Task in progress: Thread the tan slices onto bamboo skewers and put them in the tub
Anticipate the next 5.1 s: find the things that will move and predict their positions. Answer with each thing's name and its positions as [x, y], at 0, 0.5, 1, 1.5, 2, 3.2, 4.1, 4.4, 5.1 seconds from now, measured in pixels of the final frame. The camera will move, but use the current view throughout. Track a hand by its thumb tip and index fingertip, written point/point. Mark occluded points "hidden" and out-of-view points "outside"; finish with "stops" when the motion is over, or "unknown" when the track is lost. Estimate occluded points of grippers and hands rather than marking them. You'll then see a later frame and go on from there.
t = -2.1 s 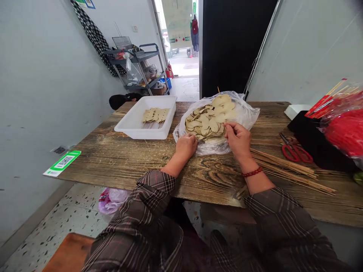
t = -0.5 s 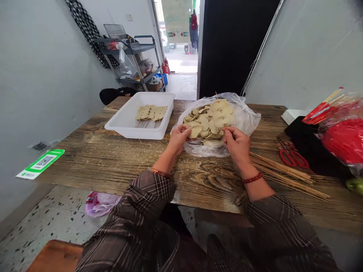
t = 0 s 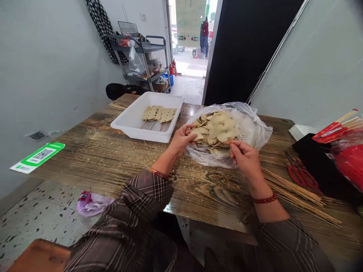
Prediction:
bamboo skewer loaded with tan slices: [223, 129] [211, 148] stops
tan oval slice: [199, 133] [194, 131] [192, 132] [191, 130] [192, 130] stops
left hand: [199, 134]/[196, 127] [193, 131]/[190, 123] [194, 131]/[189, 125] [191, 131]/[188, 124] [192, 132]/[189, 124] [191, 135]/[189, 124] [193, 135]/[193, 132] [191, 136]/[193, 132] [194, 136]/[195, 133]
right hand: [231, 144]/[225, 143] [224, 159]/[221, 161] stops

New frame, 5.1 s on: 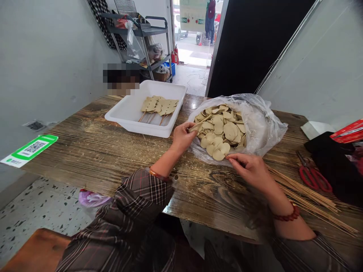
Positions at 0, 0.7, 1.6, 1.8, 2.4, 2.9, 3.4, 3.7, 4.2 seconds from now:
bamboo skewer loaded with tan slices: [216, 147] [215, 145] [214, 145] [214, 144] [213, 143] [213, 142] [212, 142] [212, 141] [208, 146]
right hand: [230, 160]/[224, 161] [230, 159]/[224, 158] [229, 159]/[224, 158] [229, 159]/[223, 158] [227, 157]/[222, 157] [226, 158]/[221, 157] [224, 158]/[219, 158] [225, 158]/[220, 157] [222, 162]/[217, 161]

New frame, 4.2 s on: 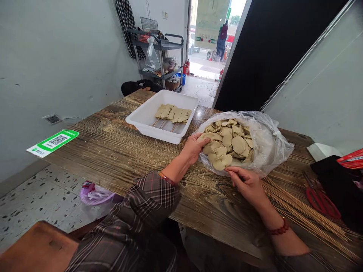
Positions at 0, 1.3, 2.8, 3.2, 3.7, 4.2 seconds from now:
bamboo skewer loaded with tan slices: [218, 155] [224, 145] [206, 144] [206, 143] [214, 139] [214, 141]
tan oval slice: [206, 138] [214, 132] [199, 128] [200, 128] [208, 124] [207, 125]
left hand: [214, 138]/[211, 137] [208, 130]/[215, 134] [204, 128]/[207, 127] [203, 126]/[208, 126] [216, 140]/[216, 136] [216, 139]/[215, 137]
right hand: [230, 172]/[225, 171] [235, 167]/[230, 166] [210, 162]/[208, 163] [213, 161]/[210, 162] [218, 158]/[214, 159] [218, 158]/[215, 159]

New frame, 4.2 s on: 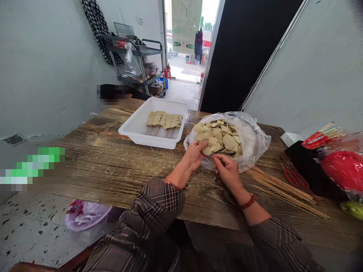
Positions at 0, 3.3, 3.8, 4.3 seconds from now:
bamboo skewer loaded with tan slices: [209, 143] [156, 125] [163, 132] [161, 129]
right hand: [214, 158]/[211, 159] [163, 111]/[165, 114] [165, 122]/[164, 125] [172, 114]/[169, 115]

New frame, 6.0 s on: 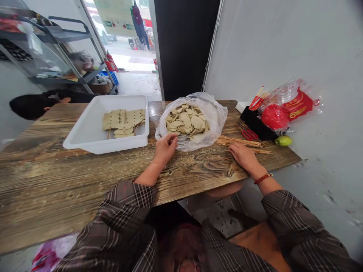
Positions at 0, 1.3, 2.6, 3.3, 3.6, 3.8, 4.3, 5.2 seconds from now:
thin bamboo skewer: [250, 150] [244, 148] [211, 142] [218, 141] [217, 143] [217, 142] [201, 144] [197, 143]
tan oval slice: hidden hidden hidden hidden [195, 127] [188, 128] [178, 129] [178, 129]
left hand: [177, 139]/[178, 137] [174, 140]/[177, 138] [172, 140]/[174, 137] [194, 122]/[196, 121] [191, 127]/[194, 125] [190, 130]/[187, 129] [178, 129]/[176, 129] [178, 130]/[175, 130]
right hand: [230, 150]/[229, 152] [229, 149]/[230, 152] [202, 123]/[202, 122] [207, 119]/[203, 124] [205, 121]/[201, 125] [205, 121]/[202, 126] [189, 142]/[184, 144] [190, 143]/[184, 142]

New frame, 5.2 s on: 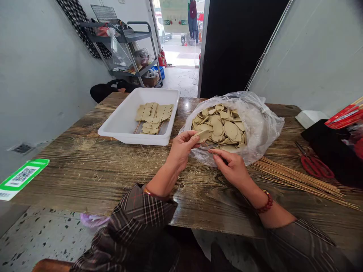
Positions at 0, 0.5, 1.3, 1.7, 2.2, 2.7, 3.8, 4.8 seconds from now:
thin bamboo skewer: [224, 161] [226, 162] [225, 162] [226, 165] [225, 163] [232, 176] [228, 172] [249, 156]
tan oval slice: [202, 136] [205, 139] [204, 141] [207, 142] [208, 140] [212, 143] [213, 144] [240, 128]
left hand: [203, 138]/[200, 135] [207, 140]/[205, 137] [205, 139]/[203, 138] [207, 140]/[204, 138] [205, 141]/[203, 139] [211, 145]/[208, 143] [215, 144]/[213, 151] [220, 125]/[221, 123]
right hand: [215, 156]/[207, 152] [216, 155]/[208, 151] [215, 158]/[208, 154] [216, 156]/[210, 153] [216, 156]/[209, 151] [217, 154]/[212, 152] [215, 153]/[211, 155] [245, 135]/[238, 133]

